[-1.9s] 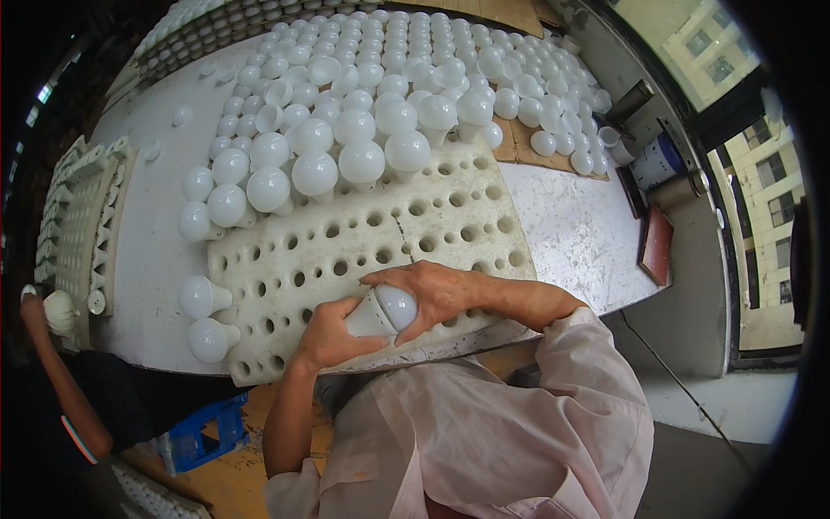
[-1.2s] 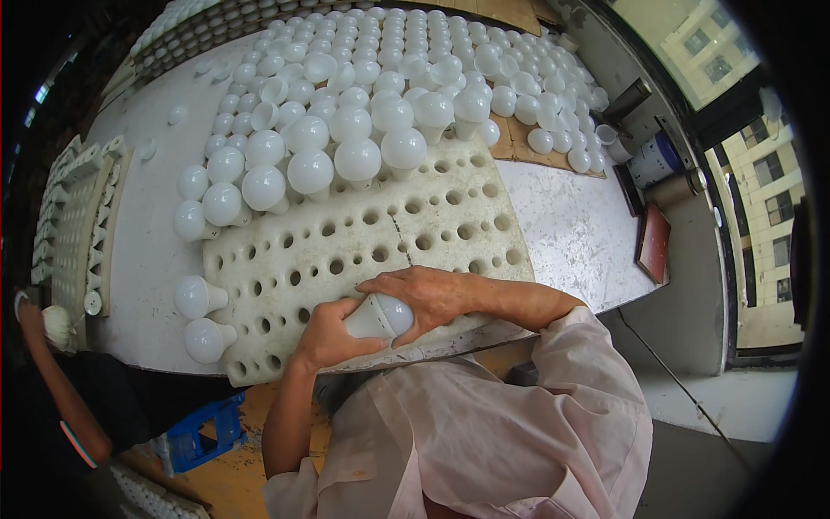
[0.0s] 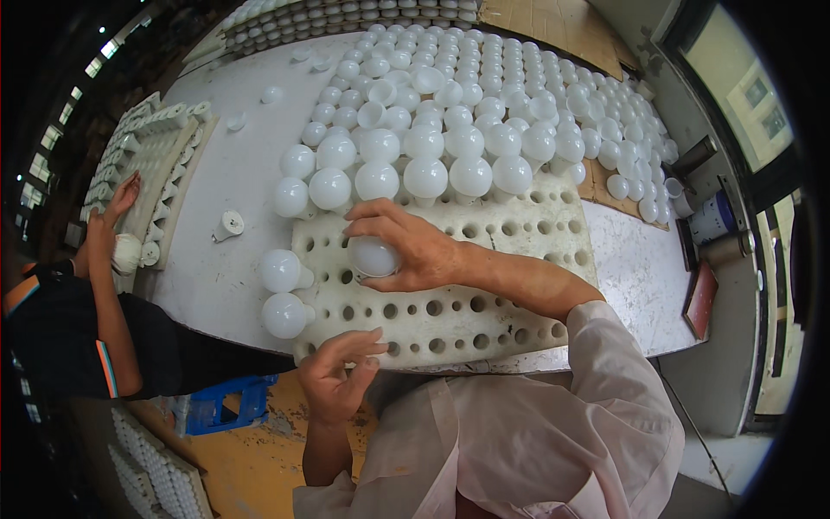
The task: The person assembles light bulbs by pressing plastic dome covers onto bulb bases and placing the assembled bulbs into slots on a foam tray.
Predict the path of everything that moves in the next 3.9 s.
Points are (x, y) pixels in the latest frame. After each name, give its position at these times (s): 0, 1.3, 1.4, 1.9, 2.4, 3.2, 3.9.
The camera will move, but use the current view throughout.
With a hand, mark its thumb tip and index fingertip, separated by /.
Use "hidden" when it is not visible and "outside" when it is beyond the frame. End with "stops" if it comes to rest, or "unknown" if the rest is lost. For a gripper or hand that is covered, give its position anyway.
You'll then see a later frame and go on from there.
white light bulb: (373, 256) (330, 267) stops
white plastic dome cover: hidden (496, 105) (493, 148) (472, 246) (464, 271) (456, 325) (439, 220)
white LED bulb base: (230, 226) (189, 253) (226, 269) (416, 283) (422, 295) (432, 326) hidden
left hand: (361, 355)/(356, 328) (208, 266)/(197, 238) (246, 295)/(239, 252) (421, 311)/(422, 284) (426, 318)/(421, 293) (442, 343)/(431, 323) (402, 341)/(401, 315)
right hand: (373, 280)/(354, 228) (492, 132)/(498, 87) (491, 182)/(498, 113) (480, 281)/(450, 212) (462, 315)/(432, 240) (443, 342)/(426, 322) (432, 256)/(430, 190)

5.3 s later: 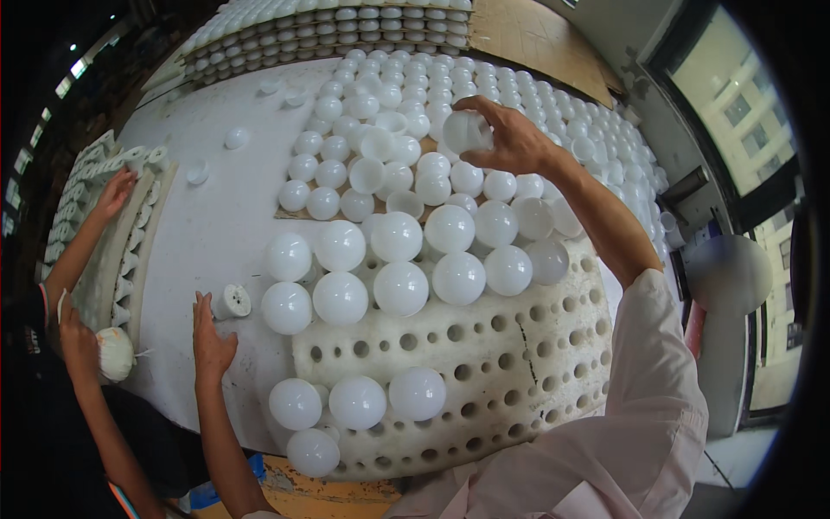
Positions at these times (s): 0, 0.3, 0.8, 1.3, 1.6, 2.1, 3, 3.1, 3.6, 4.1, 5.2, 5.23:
white plastic dome cover: (467, 132) (552, 334) (578, 334) (575, 390) (547, 403) (534, 419) (522, 449) (516, 451) (406, 457) (371, 455) stops
white LED bulb base: (232, 304) (232, 307) (255, 512) (513, 429) (504, 425) (501, 427) (492, 456) (486, 458) hidden hidden hidden hidden
white plastic dome cover: hidden hidden (521, 340) (521, 340) (521, 340) (521, 340) (521, 340) (521, 340) (521, 340) (521, 340) (523, 357) (521, 363)
white LED bulb base: hidden hidden hidden hidden hidden hidden hidden hidden hidden hidden (208, 462) (234, 483)
left hand: (226, 332)/(204, 298) (237, 321)/(219, 293) (280, 518)/(243, 460) (515, 452)/(508, 414) (513, 447)/(504, 413) (515, 446)/(499, 417) (508, 464)/(496, 434) (503, 465)/(489, 436) (420, 483)/(406, 461) (289, 513)/(276, 495) (240, 478)/(204, 430) (275, 502)/(233, 453)
right hand: (473, 168)/(461, 117) (550, 354)/(536, 307) (564, 353)/(576, 307) (588, 403)/(548, 355) (540, 437)/(518, 385) (527, 449)/(503, 397) (505, 460)/(503, 450) (500, 463)/(496, 453) (423, 458)/(383, 465) (494, 348)/(503, 311) (506, 395)/(499, 329) (506, 400)/(496, 335)

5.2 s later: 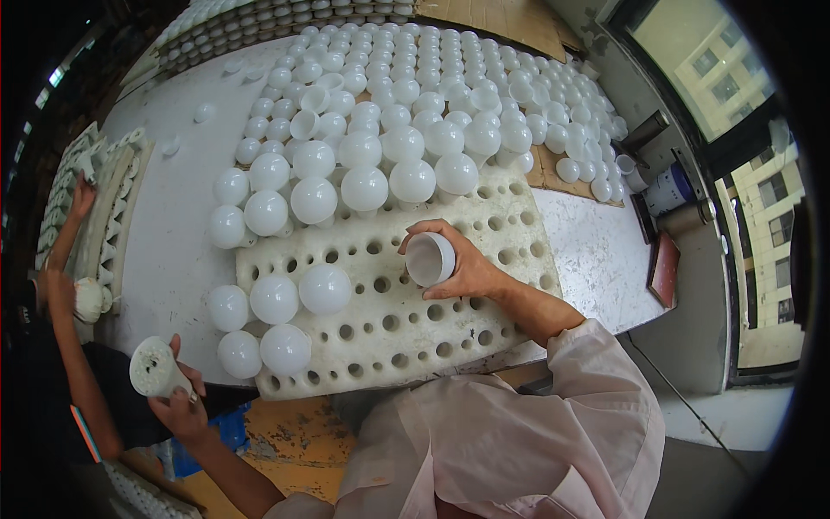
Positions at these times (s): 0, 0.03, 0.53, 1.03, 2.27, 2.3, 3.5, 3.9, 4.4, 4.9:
white plastic dome cover: (429, 258) (429, 264) (427, 325) (422, 345) (332, 372) (312, 384) (254, 401) stops
white LED bulb base: (158, 370) (175, 386) (397, 362) (401, 364) hidden hidden hidden hidden hidden (275, 387)
white plastic dome cover: hidden hidden hidden hidden hidden hidden hidden hidden (466, 212) (455, 296)
white LED bulb base: hidden hidden hidden hidden hidden hidden hidden (177, 265) (190, 271) (142, 422)
white plastic dome cover: hidden hidden hidden hidden hidden hidden hidden hidden (461, 263) (462, 223)
left hand: (181, 383)/(160, 344) (206, 403)/(179, 360) (405, 381)/(394, 349) (410, 381)/(397, 353) (348, 410)/(352, 393) (344, 414)/(347, 398) (195, 356)/(190, 349) (212, 366)/(200, 356) (196, 283)/(178, 263) (154, 421)/(137, 388)
right hand: (422, 303)/(408, 235) (423, 308)/(405, 240) (434, 360)/(393, 309) (429, 374)/(385, 327) (353, 394)/(312, 382) (338, 403)/(295, 396) (306, 131)/(289, 96) (329, 120)/(317, 109) (475, 247)/(449, 218) (468, 303)/(435, 291)

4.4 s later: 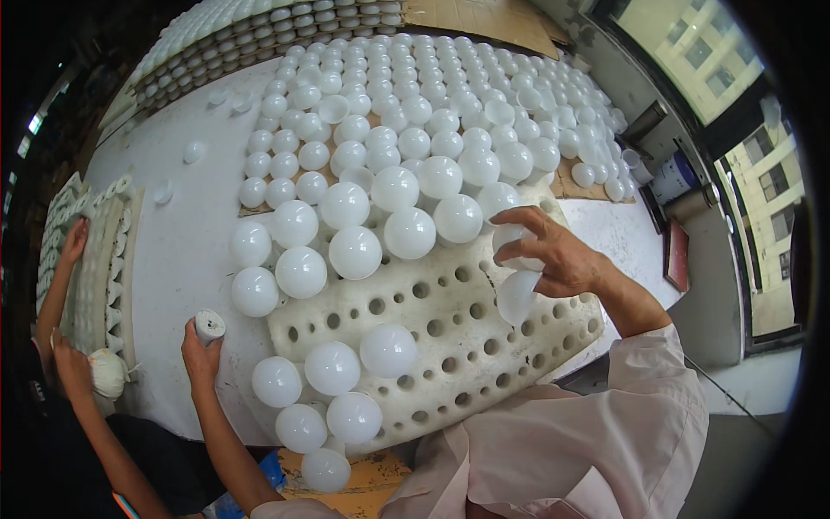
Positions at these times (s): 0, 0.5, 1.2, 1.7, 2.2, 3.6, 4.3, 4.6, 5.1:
white plastic dome cover: (516, 245) (506, 326) (525, 346) (513, 361) (508, 376) (444, 396) (414, 399) stops
white LED bulb base: (209, 327) (203, 509) (486, 377) (481, 380) (486, 389) hidden hidden hidden hidden
white plastic dome cover: hidden (536, 299) (536, 299) (536, 299) (536, 299) (536, 299) (536, 299) (514, 288) (523, 285)
white LED bulb base: hidden hidden hidden hidden hidden hidden hidden (230, 331) (227, 354)
white plastic dome cover: (516, 297) (505, 252) stops
left hand: (217, 338)/(194, 319) (216, 505)/(185, 471) (495, 398)/(481, 369) (494, 398)/(475, 373) (503, 403)/(482, 377) (432, 415)/(431, 403) (410, 475)/(397, 462) (225, 396)/(200, 373) (237, 361)/(224, 345)
right hand: (527, 279)/(501, 254) (514, 328)/(487, 325) (531, 379)/(491, 330) (515, 395)/(479, 345) (503, 406)/(475, 362) (445, 406)/(440, 400) (524, 323)/(513, 307) (524, 310)/(510, 275) (525, 312)/(514, 252)

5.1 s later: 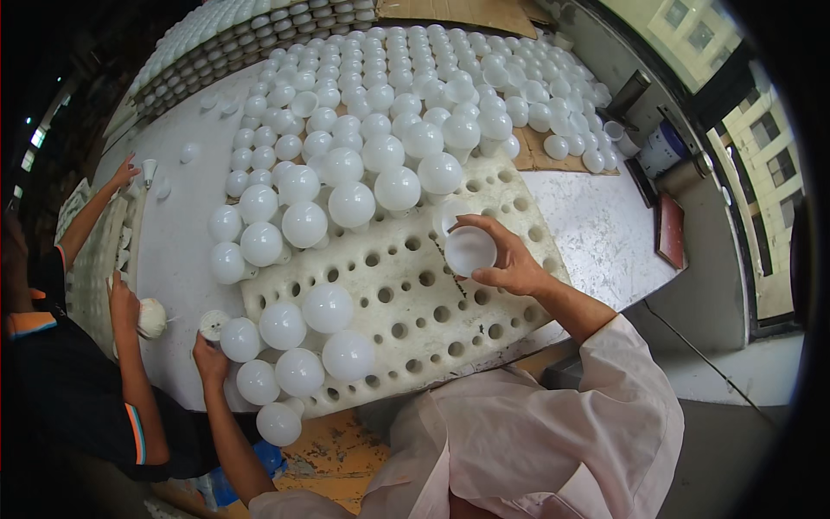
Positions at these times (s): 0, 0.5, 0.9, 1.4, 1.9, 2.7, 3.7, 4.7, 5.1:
white plastic dome cover: (469, 250) (463, 283) (469, 306) (462, 341) (462, 360) (460, 362) (322, 412) stops
white LED bulb base: (214, 326) (391, 398) (433, 348) (435, 359) (436, 371) (435, 371) hidden hidden hidden
white plastic dome cover: (451, 217) (451, 217) (451, 217) (451, 217) (451, 217) (451, 217) (451, 217) (464, 228) (466, 225)
left hand: (224, 333)/(214, 320) (409, 417)/(389, 388) (449, 367)/(443, 342) (455, 378)/(438, 348) (458, 378)/(443, 345) (458, 369)/(443, 353) (398, 417)/(399, 405) (306, 474)/(286, 454) (205, 350)/(180, 328)
right hand: (474, 278)/(462, 219) (483, 306)/(433, 259) (488, 327)/(435, 290) (473, 377)/(424, 327) (455, 377)/(425, 357) (454, 376)/(442, 369) (342, 421)/(307, 425) (462, 254)/(462, 201) (468, 254)/(466, 198)

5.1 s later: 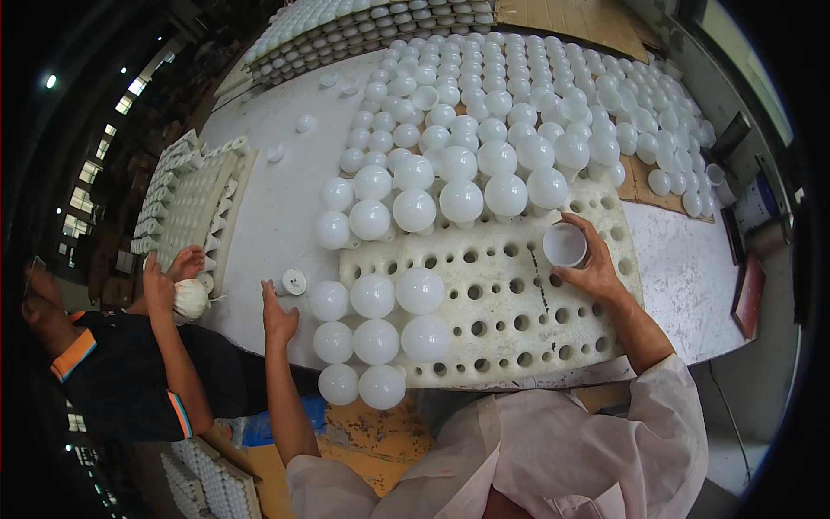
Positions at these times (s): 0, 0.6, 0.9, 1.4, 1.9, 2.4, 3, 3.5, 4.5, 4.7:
white plastic dome cover: (564, 244) (567, 252) (561, 276) (552, 313) (551, 314) (546, 332) (543, 349) (531, 338) (428, 383) (429, 384)
white LED bulb base: (292, 283) (256, 317) (417, 390) (513, 341) (511, 339) (514, 346) (513, 355) (507, 345) hidden hidden
left hand: (291, 303)/(272, 277) (259, 317)/(255, 307) (419, 414)/(408, 370) (520, 357)/(522, 338) (517, 355)/(521, 339) (521, 359)/(520, 349) (526, 364)/(527, 349) (521, 356)/(523, 347) (341, 415)/(325, 389) (293, 323)/(280, 307)
right hand: (560, 273)/(569, 219) (561, 283)/(556, 224) (558, 312)/(544, 248) (553, 346)/(530, 297) (551, 348)/(528, 299) (547, 360)/(519, 317) (526, 371)/(516, 342) (523, 361)/(506, 318) (454, 398)/(408, 390) (468, 393)/(430, 383)

